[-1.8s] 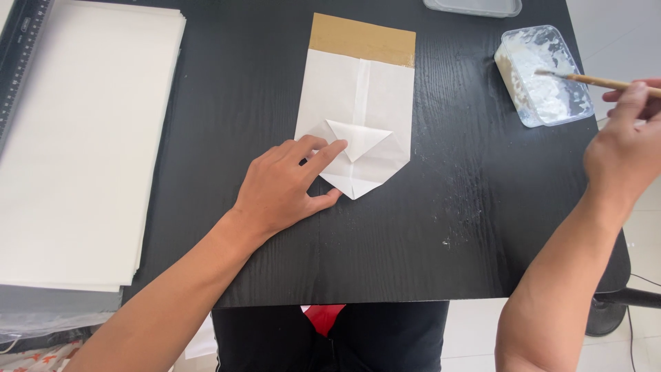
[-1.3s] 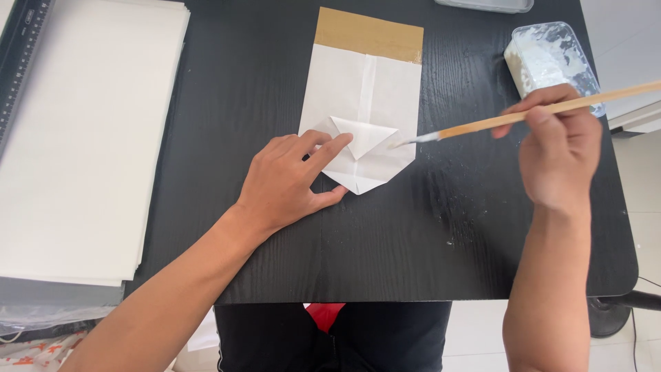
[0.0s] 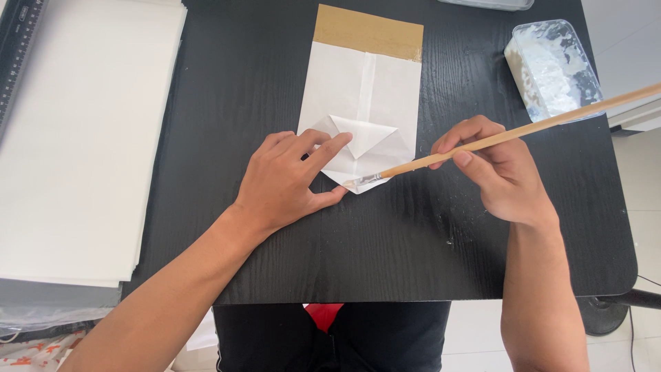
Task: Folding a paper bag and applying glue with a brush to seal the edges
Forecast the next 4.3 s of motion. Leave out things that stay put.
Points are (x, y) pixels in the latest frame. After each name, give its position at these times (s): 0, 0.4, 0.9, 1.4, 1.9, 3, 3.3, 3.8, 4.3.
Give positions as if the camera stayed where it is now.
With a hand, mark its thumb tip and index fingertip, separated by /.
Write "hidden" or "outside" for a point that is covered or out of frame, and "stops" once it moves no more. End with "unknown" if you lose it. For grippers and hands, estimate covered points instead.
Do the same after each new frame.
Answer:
long wooden glue brush: (506, 136) (505, 134) (495, 124) (494, 121) (500, 121) (501, 122) (503, 117) (490, 124) (493, 126)
right hand: (454, 149)/(441, 152) (454, 148)/(441, 148) (437, 139)/(425, 138) (431, 139)/(417, 142) (439, 135)/(425, 141) (433, 135)/(419, 139) (438, 133)/(424, 137) (429, 138)/(416, 142) (432, 140)/(417, 146)

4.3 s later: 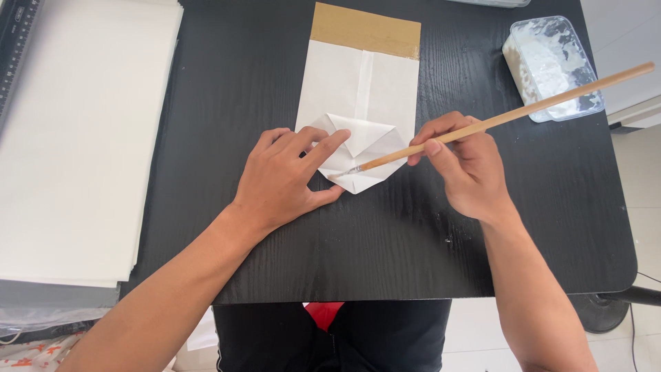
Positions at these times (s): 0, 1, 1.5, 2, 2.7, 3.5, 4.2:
long wooden glue brush: (491, 123) (507, 126) (509, 127) (494, 124) (491, 125) (491, 125) (500, 123)
right hand: (429, 138)/(415, 144) (458, 137)/(441, 148) (470, 133)/(459, 140) (423, 134)/(410, 140) (420, 134)/(406, 142) (421, 135)/(406, 141) (450, 130)/(439, 144)

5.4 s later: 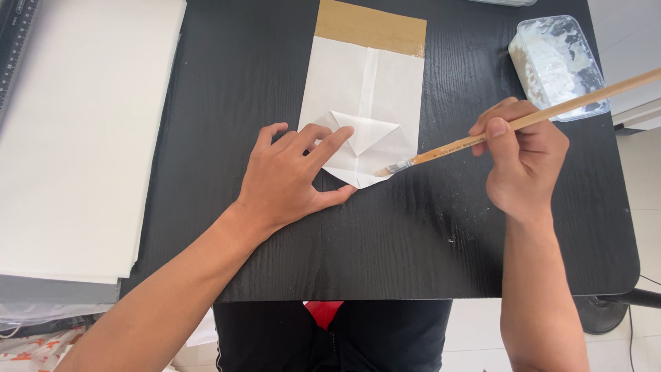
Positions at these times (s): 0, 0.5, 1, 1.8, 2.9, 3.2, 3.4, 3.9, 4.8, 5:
long wooden glue brush: (531, 119) (528, 120) (521, 128) (539, 123) (552, 118) (641, 95) (648, 121) (636, 145) (628, 139) (628, 139)
left hand: (353, 183)/(346, 130) (351, 183)/(346, 130) (352, 182)/(346, 130) (351, 183)/(347, 131) (350, 182)/(345, 130) (340, 177)/(340, 133) (338, 180)/(337, 126) (337, 181)/(336, 122) (342, 177)/(337, 122) (342, 177)/(336, 121)
right hand: (497, 116)/(481, 132) (473, 127)/(463, 151) (478, 132)/(462, 147) (490, 125)/(476, 140) (539, 105)/(523, 109) (656, 100)/(645, 93) (660, 121)/(651, 113) (596, 147)/(616, 132) (416, 186)/(416, 181) (387, 170)/(383, 164)

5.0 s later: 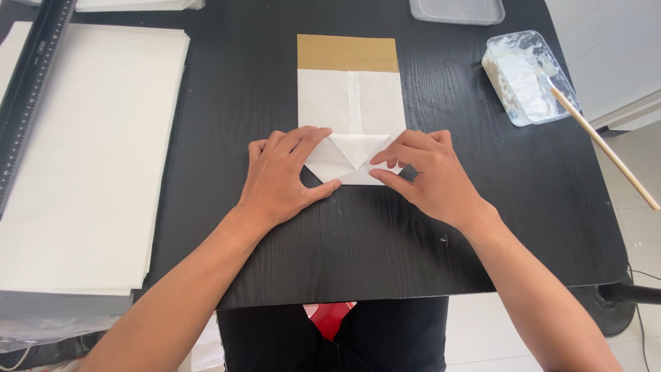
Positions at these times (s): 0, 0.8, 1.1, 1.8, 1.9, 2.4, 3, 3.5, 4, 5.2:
left hand: (339, 182)/(330, 132) (336, 184)/(335, 138) (336, 185)/(334, 138) (349, 202)/(346, 151) (354, 209)/(351, 159) (353, 214)/(336, 178) (361, 211)/(358, 164) (363, 213)/(353, 161) (360, 208)/(354, 160) (351, 199)/(351, 142)
right hand: (378, 173)/(374, 167) (361, 157)/(358, 154) (360, 157)/(358, 153) (359, 153)/(360, 131) (359, 153)/(360, 131) (359, 154)/(360, 131) (358, 153)/(362, 130) (370, 166)/(368, 124) (380, 180)/(383, 129) (349, 203)/(356, 154)

